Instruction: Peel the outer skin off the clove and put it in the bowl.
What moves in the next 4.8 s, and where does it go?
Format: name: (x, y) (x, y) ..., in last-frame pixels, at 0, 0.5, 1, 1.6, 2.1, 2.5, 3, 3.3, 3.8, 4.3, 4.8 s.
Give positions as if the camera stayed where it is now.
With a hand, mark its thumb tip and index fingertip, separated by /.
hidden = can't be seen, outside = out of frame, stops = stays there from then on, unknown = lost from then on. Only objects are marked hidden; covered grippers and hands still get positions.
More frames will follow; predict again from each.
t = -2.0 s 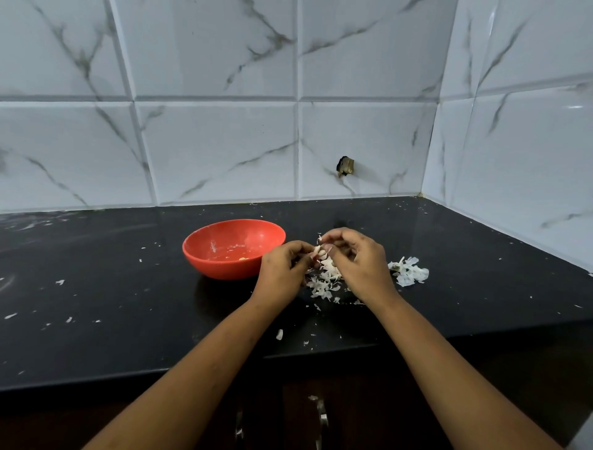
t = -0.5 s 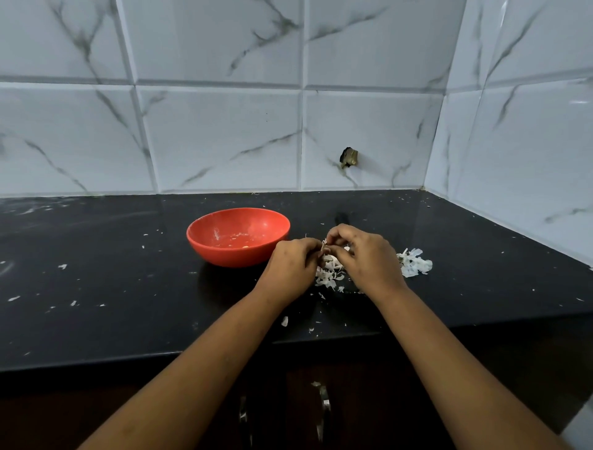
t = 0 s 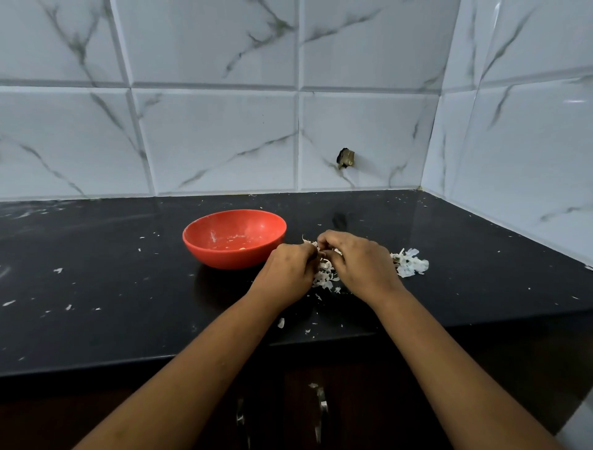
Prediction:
pale garlic clove: (315, 246) (309, 241) (308, 239) (316, 243) (318, 242) (313, 240) (314, 242) (313, 241) (310, 239) (318, 239) (331, 236)
left hand: (311, 257)/(312, 260) (305, 245)/(313, 245) (307, 239)/(317, 237) (315, 244)/(321, 243) (313, 244)/(326, 249) (309, 241)/(315, 239) (311, 241)/(320, 244) (310, 244)/(317, 246) (308, 244)/(314, 245) (306, 241)/(312, 243) (318, 258)/(315, 263)
right hand: (322, 249)/(319, 248) (324, 244)/(318, 243) (330, 249)/(334, 253) (327, 255)/(326, 253) (318, 245)/(316, 237) (322, 242)/(315, 239) (321, 245)/(318, 242) (324, 244)/(315, 241) (321, 241)/(310, 235) (324, 238)/(318, 239) (332, 234)/(325, 228)

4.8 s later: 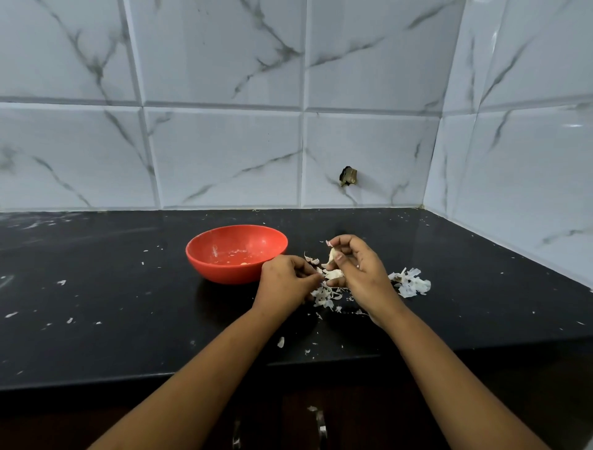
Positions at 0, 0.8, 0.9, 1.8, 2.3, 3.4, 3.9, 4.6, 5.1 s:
pale garlic clove: (333, 254) (318, 264) (319, 263) (321, 269) (323, 269) (323, 267) (319, 266) (325, 265) (325, 265)
left hand: (319, 276)/(316, 281) (311, 265)/(317, 260) (313, 266)/(318, 263) (313, 269)/(319, 267) (315, 270)/(320, 273) (322, 271)/(320, 273) (315, 271)/(316, 269) (321, 269)/(325, 268) (318, 266)/(323, 270)
right hand: (334, 253)/(327, 246) (327, 268)/(328, 251) (328, 267)/(331, 252) (328, 263)/(336, 254) (331, 268)/(338, 252) (338, 262)/(340, 249) (334, 267)/(323, 266) (328, 269)/(321, 261) (327, 266)/(321, 258)

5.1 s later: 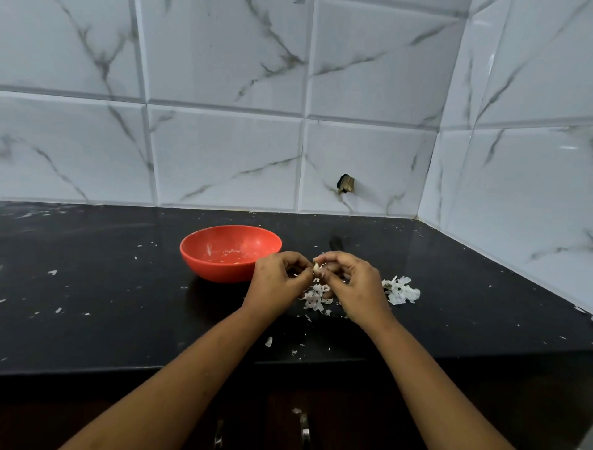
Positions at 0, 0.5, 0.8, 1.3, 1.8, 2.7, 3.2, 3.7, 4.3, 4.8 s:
left hand: (310, 269)/(314, 273) (311, 270)/(316, 267) (313, 271)/(316, 273) (310, 268)/(313, 269) (311, 270)/(313, 271) (311, 269)/(315, 261) (316, 271)/(320, 268) (316, 268)/(319, 271) (311, 264)/(318, 273) (305, 258)/(308, 269)
right hand: (319, 269)/(313, 261) (319, 274)/(320, 257) (326, 268)/(339, 263) (327, 267)/(336, 256) (328, 269)/(335, 261) (319, 268)/(342, 256) (321, 267)/(340, 257) (318, 269)/(337, 259) (318, 267)/(339, 260) (326, 267)/(331, 266)

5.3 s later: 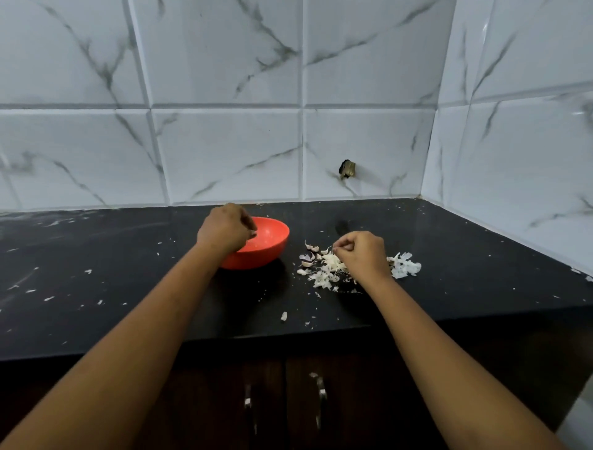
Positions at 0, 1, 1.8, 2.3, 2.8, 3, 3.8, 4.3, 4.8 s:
pinkish garlic clove: hidden hidden hidden hidden (321, 242) (321, 245) (320, 248) (319, 250) (312, 253)
left hand: (252, 234)/(256, 230) (287, 219)/(292, 216) (329, 258)/(332, 250) (324, 257)/(336, 257) (317, 245)/(324, 237) (315, 247)/(321, 245) (311, 251)/(322, 248) (311, 253)/(316, 250) (307, 249)/(312, 249)
right hand: (338, 247)/(333, 249) (325, 248)/(312, 251) (351, 240)/(342, 244) (354, 249)/(349, 244) (335, 245)/(330, 249) (330, 242)/(325, 241) (326, 253)/(317, 252) (323, 258)/(329, 267) (319, 260)/(325, 270)

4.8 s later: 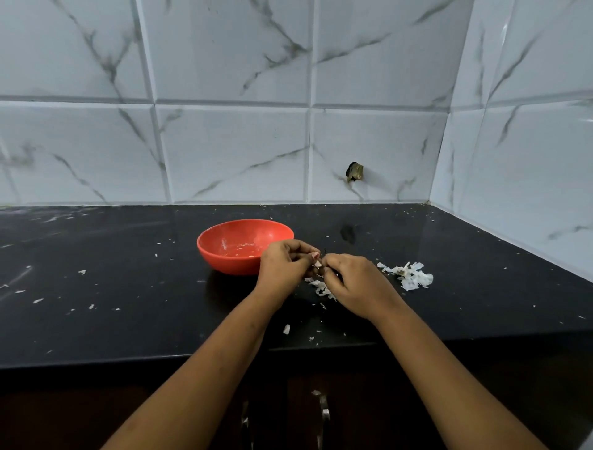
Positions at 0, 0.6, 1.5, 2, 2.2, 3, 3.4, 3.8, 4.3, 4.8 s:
pinkish garlic clove: (318, 261) (317, 266) (322, 260) (323, 262) (322, 264) (302, 264) (307, 265) (324, 260) (332, 250) (338, 244)
left hand: (313, 256)/(318, 256) (310, 263)/(315, 264) (315, 260)/(321, 255) (315, 263)/(321, 260) (317, 263)/(323, 262) (299, 263)/(306, 263) (305, 265)/(309, 263) (322, 261)/(325, 258) (328, 247)/(328, 246) (334, 248)/(335, 239)
right hand: (325, 269)/(331, 279) (325, 273)/(331, 282) (328, 268)/(328, 279) (328, 273)/(331, 285) (329, 272)/(330, 286) (303, 315)/(293, 316) (363, 263)/(353, 273) (369, 253)/(361, 254) (327, 257)/(331, 253) (336, 245)/(333, 243)

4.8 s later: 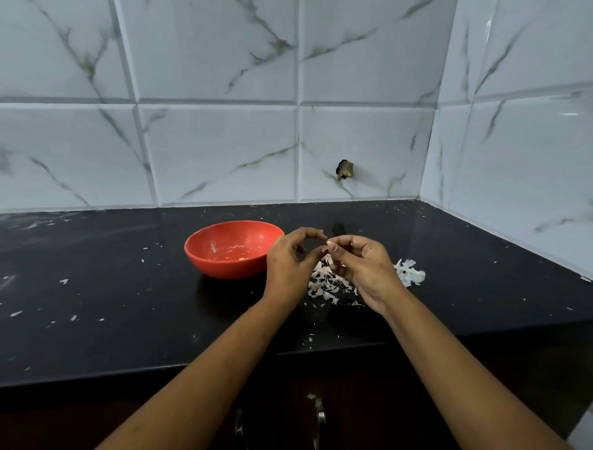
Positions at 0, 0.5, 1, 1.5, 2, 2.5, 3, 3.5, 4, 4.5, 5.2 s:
pinkish garlic clove: (330, 244) (332, 252) (332, 256) (324, 260) (330, 253) (328, 258) (325, 262) (325, 263) (328, 260) (325, 266) (328, 266)
left hand: (326, 248)/(327, 239) (329, 248)/(332, 245) (329, 254)/(323, 260) (307, 244)/(309, 247) (322, 251)/(327, 242) (322, 254)/(327, 253) (319, 262)/(323, 270) (320, 264)/(319, 276) (325, 260)/(321, 273) (327, 262)/(317, 269) (331, 263)/(317, 265)
right hand: (327, 245)/(325, 243) (331, 249)/(324, 255) (329, 255)/(325, 262) (327, 254)/(320, 261) (334, 250)/(324, 248) (333, 254)/(324, 254) (328, 261)/(319, 257) (328, 261)/(319, 258) (329, 257)/(323, 256) (326, 263)/(321, 263) (327, 265)/(325, 266)

